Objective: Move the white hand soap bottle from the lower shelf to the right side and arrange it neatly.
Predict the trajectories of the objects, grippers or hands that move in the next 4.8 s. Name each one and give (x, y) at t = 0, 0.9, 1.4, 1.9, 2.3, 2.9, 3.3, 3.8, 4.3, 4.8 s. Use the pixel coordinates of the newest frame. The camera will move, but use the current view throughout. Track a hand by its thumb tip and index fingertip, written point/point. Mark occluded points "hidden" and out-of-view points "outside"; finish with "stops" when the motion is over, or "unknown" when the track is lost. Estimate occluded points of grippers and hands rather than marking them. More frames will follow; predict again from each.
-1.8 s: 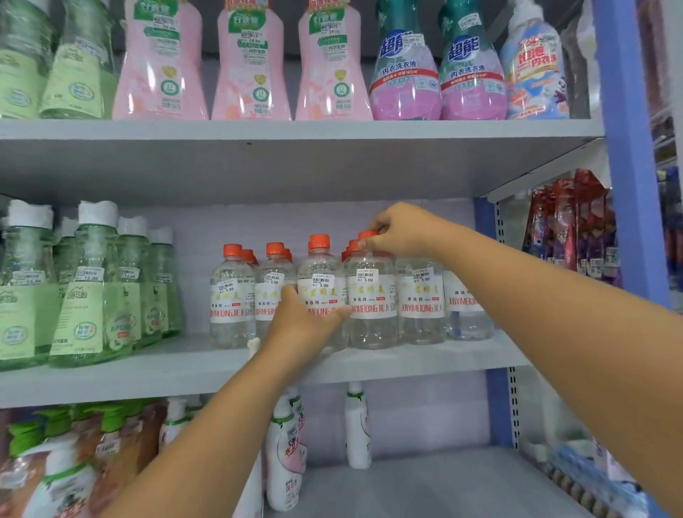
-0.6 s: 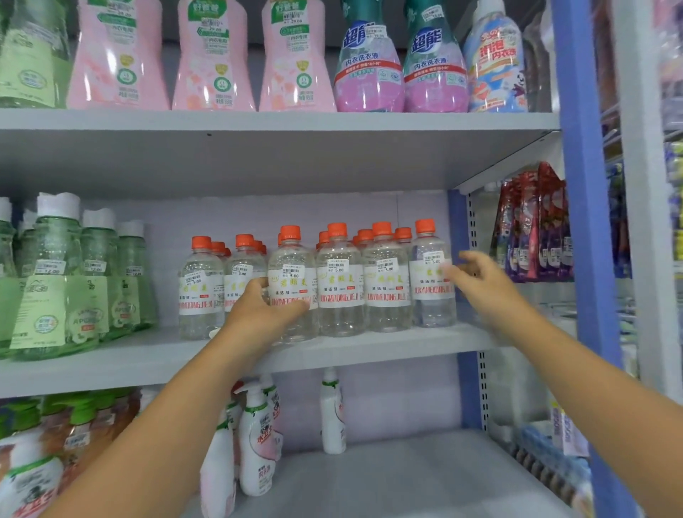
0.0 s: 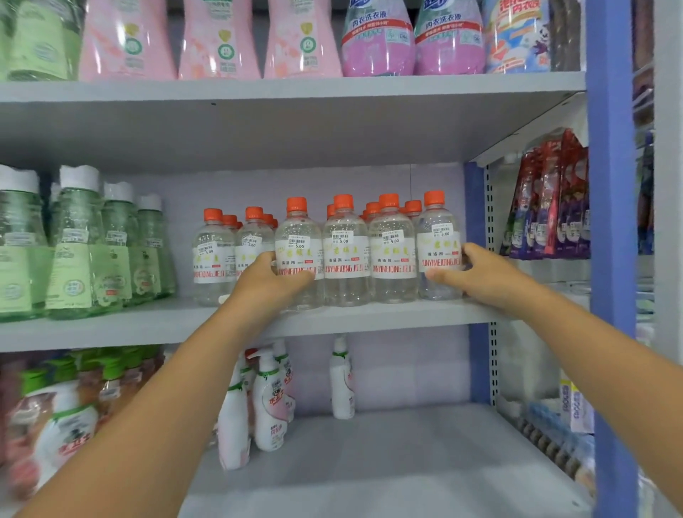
white pump soap bottle: (234, 422) (229, 413) (281, 401) (307, 385) (277, 381) stops
white pump soap bottle: (269, 405) (263, 401) (368, 392) (392, 386) (382, 383) stops
white pump soap bottle: (284, 382) (284, 382) (284, 382) (284, 382) (235, 400) (299, 400) (334, 400) (329, 399) stops
clear bottle with orange cap: hidden (201, 403) (201, 403) (201, 403) (201, 403) (204, 402) (203, 408) (189, 416) (180, 429) (160, 446)
clear bottle with orange cap: hidden hidden hidden hidden (214, 378) (214, 378) (214, 378) (226, 390) (188, 411) (173, 447)
left hand: (314, 268)/(294, 256) (250, 423)/(226, 404) (297, 407)/(286, 390) (322, 390)/(307, 378) (203, 392)/(203, 380) (218, 403)/(196, 378) (222, 404)/(205, 379) (209, 411)/(189, 385) (191, 431)/(181, 401) (178, 462)/(165, 405)
right hand: (425, 271)/(438, 257) (247, 418)/(255, 394) (354, 394)/(372, 383) (378, 387)/(402, 370) (238, 398)/(252, 378) (287, 406)/(305, 388) (324, 396)/(355, 368) (238, 360)/(248, 369) (236, 369)/(241, 375) (214, 442)/(241, 413)

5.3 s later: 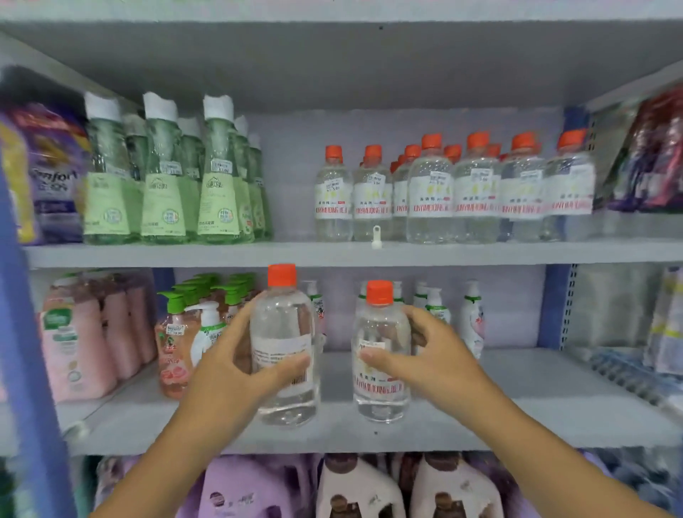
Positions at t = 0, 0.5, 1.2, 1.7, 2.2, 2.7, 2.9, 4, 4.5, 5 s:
clear bottle with orange cap: (284, 347) (301, 147) (330, 194) (338, 196) stops
clear bottle with orange cap: (381, 352) (392, 120) (373, 189) (380, 188) (383, 190) stops
left hand: (305, 367)/(276, 299) (334, 150)/(297, 106) (353, 191)/(326, 166) (357, 193)/(328, 188) (340, 199)/(325, 187) (360, 205)/(323, 197) (346, 199)/(337, 203) (351, 205)/(333, 201) (346, 207)/(333, 197) (353, 207)/(336, 197)
right hand: (364, 357)/(376, 314) (366, 117)/(396, 106) (355, 184)/(380, 156) (365, 187)/(386, 145) (374, 145)/(381, 148) (374, 147)/(384, 151) (373, 147)/(385, 153) (378, 145)/(382, 150) (387, 142)/(382, 129) (417, 146)/(412, 150)

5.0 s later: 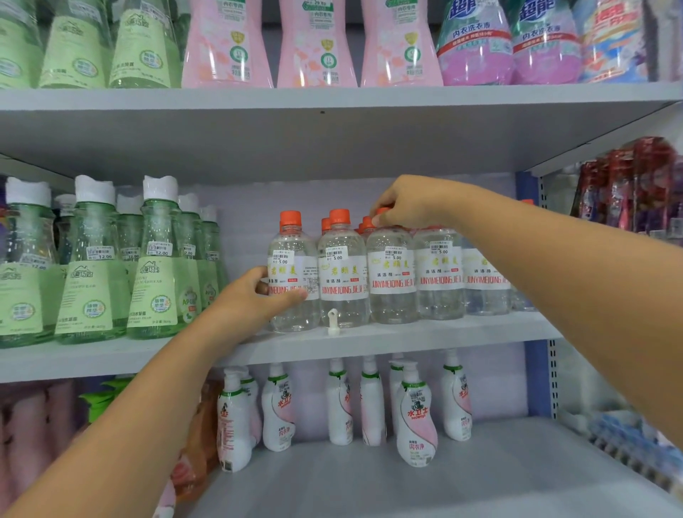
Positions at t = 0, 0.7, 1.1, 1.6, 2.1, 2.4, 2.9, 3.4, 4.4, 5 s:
white pump soap bottle: (456, 398) (456, 398) (456, 398) (456, 398) (456, 398) (456, 398) (456, 398) (456, 398) (476, 409) (561, 430)
white pump soap bottle: (396, 391) (396, 391) (396, 391) (396, 391) (396, 391) (396, 391) (396, 391) (396, 391) (414, 390) (518, 417)
white pump soap bottle: (415, 420) (415, 420) (415, 419) (423, 418) (590, 433) (599, 426) (591, 422) (594, 420) stops
white pump soap bottle: hidden (119, 504) (141, 476) (254, 462) (523, 424) (577, 409) (569, 402) (570, 400) (566, 386) (566, 386)
left hand: (306, 288)/(290, 275) (239, 404)/(213, 368) (169, 497)/(119, 490) (271, 478)/(240, 451) (526, 438)/(502, 410) (580, 420)/(551, 392) (567, 417)/(555, 399) (562, 417)/(561, 399) (422, 397)/(409, 382) (530, 426)/(513, 400)
right hand: (372, 219)/(369, 222) (401, 351)/(410, 311) (398, 427)/(409, 412) (403, 425)/(421, 417) (574, 446)/(587, 428) (585, 442)/(611, 420) (581, 438)/(600, 413) (581, 444)/(602, 416) (460, 422)/(474, 407) (540, 450)/(577, 419)

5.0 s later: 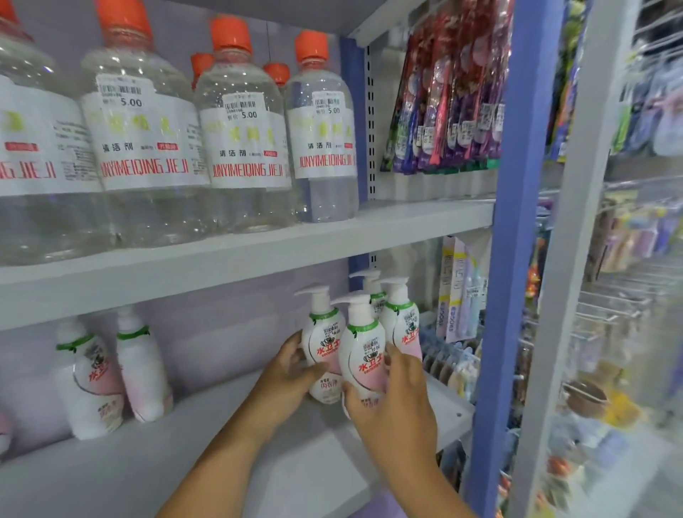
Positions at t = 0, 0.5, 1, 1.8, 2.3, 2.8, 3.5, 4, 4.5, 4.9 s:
white pump soap bottle: (143, 368) (143, 368) (143, 368) (143, 368) (143, 368) (174, 378) (301, 391) (303, 375) (316, 371) (313, 371)
white pump soap bottle: (324, 350) (331, 342) (332, 340) (333, 330) stops
white pump soap bottle: (90, 382) (90, 382) (90, 382) (90, 382) (90, 382) (95, 386) (259, 374) (265, 371) (282, 362) (285, 362)
left hand: (333, 361)/(323, 331) (334, 360)/(333, 343) (337, 357)/(333, 340) (357, 385)/(342, 364) (86, 407)/(48, 398) (116, 398)/(92, 379) (266, 395)/(262, 370) (260, 388)/(264, 369) (278, 379)/(280, 362) (284, 378)/(281, 359)
right hand: (341, 385)/(381, 341) (338, 382)/(376, 356) (341, 379)/(375, 355) (397, 362)/(414, 333) (155, 398)/(177, 372) (145, 402)/(150, 390) (292, 422)/(290, 370) (276, 420)/(320, 376) (298, 412)/(332, 374) (298, 410)/(330, 370)

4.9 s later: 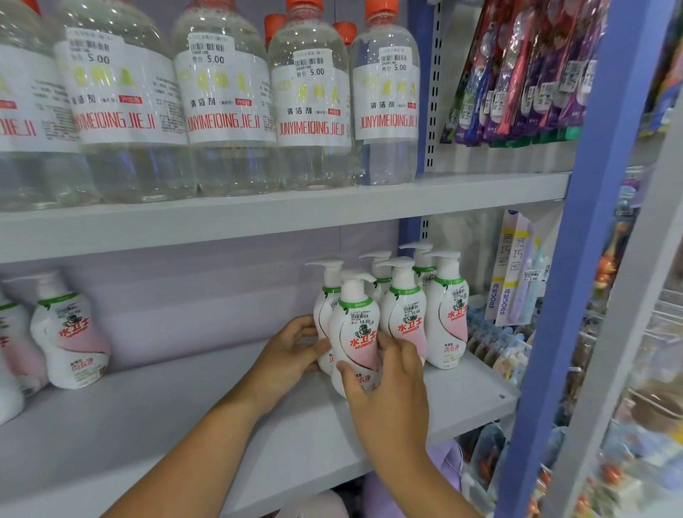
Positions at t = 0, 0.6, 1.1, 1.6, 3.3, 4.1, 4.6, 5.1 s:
white pump soap bottle: (331, 323) (334, 322) (330, 305) stops
white pump soap bottle: outside outside outside outside (208, 342) stops
white pump soap bottle: (16, 345) (16, 345) (16, 345) hidden (60, 348) (222, 367) (238, 363) (238, 373)
white pump soap bottle: (70, 336) (70, 336) (70, 336) (63, 324) (292, 357) (291, 358) (300, 352) (304, 350)
left hand: (329, 338)/(327, 321) (330, 343)/(325, 322) (47, 379)/(11, 363) (21, 372)/outside (87, 337)/(43, 325) (219, 393)/(209, 348) (236, 391)/(227, 353) (243, 404)/(233, 359)
right hand: (340, 367)/(373, 335) (348, 369)/(377, 334) (161, 379)/(187, 347) (19, 358)/(67, 340) (265, 386)/(308, 357) (269, 390)/(311, 349) (279, 385)/(320, 361) (282, 384)/(323, 358)

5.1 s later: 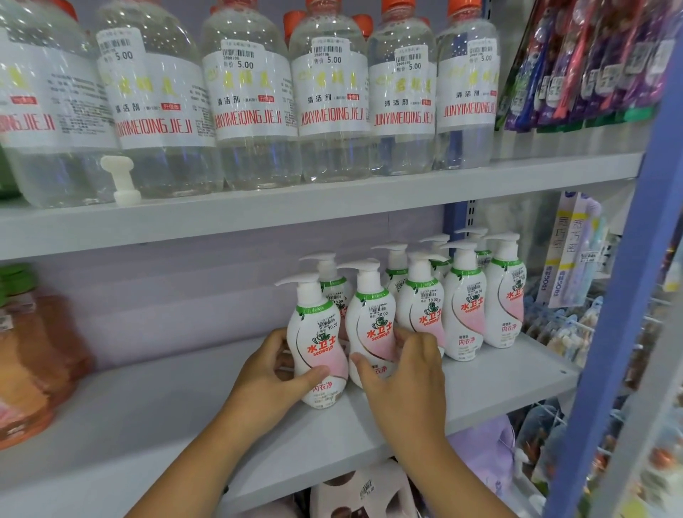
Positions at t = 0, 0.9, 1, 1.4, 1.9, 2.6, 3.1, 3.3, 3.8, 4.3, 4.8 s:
white pump soap bottle: (504, 296) (504, 296) (504, 296) (504, 296) (504, 296) (504, 296) (504, 296) (504, 296) (531, 297) (513, 296) (513, 296)
white pump soap bottle: (333, 302) (333, 302) (333, 302) (333, 302) (334, 300) (351, 302) stops
left hand: (328, 373)/(312, 335) (327, 376)/(309, 338) (325, 375)/(309, 337) (327, 365)/(310, 323) (323, 364)/(314, 327) (323, 364)/(314, 329) (323, 369)/(307, 325) (324, 359)/(295, 329) (333, 377)/(314, 357) (332, 369)/(290, 343) (330, 368)/(306, 343)
right hand: (355, 358)/(391, 335) (355, 361)/(389, 331) (359, 358)/(395, 325) (335, 241)/(334, 247) (321, 263)/(319, 258) (342, 256)/(346, 266) (436, 242)/(419, 222) (537, 286)/(539, 271) (488, 323)/(498, 298) (434, 368)/(449, 348) (351, 382)/(391, 350)

